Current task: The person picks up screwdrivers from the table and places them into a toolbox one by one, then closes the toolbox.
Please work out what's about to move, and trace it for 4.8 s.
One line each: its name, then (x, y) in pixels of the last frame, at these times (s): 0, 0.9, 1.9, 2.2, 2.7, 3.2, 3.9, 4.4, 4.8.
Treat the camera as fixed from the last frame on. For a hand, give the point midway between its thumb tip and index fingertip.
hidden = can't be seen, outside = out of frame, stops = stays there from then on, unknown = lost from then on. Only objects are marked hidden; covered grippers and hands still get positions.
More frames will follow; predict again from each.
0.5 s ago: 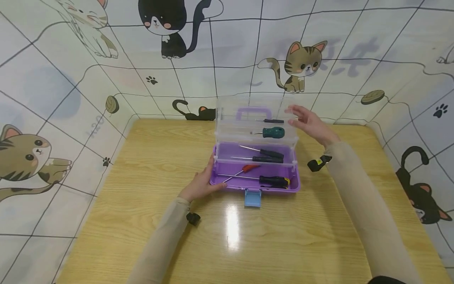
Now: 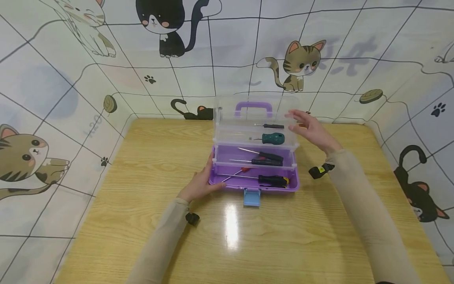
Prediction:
purple toolbox with clear lid: (255, 150) (255, 150) (256, 159) stops
left hand: (221, 167) (221, 167) (220, 167) (222, 168) (216, 149) (220, 148) (220, 151) (221, 158) (221, 157)
right hand: (292, 118) (292, 127) (297, 160) (299, 167) (299, 171) (310, 166) (301, 156) (296, 161) (297, 163)

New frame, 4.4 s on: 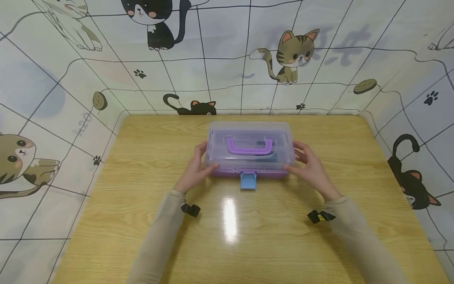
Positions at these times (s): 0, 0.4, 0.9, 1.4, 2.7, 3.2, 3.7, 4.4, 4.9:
left hand: (216, 153) (215, 152) (218, 142) stops
right hand: (291, 155) (291, 157) (295, 169) (278, 184) (259, 187) (260, 184) (256, 180) (258, 173) (257, 173)

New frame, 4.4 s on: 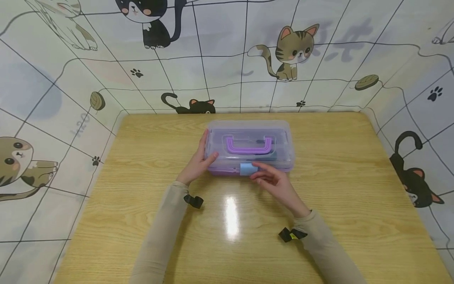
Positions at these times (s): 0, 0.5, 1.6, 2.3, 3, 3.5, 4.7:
right hand: (258, 172) (257, 173) (256, 182) (250, 184) (252, 186) (249, 180) (252, 177)

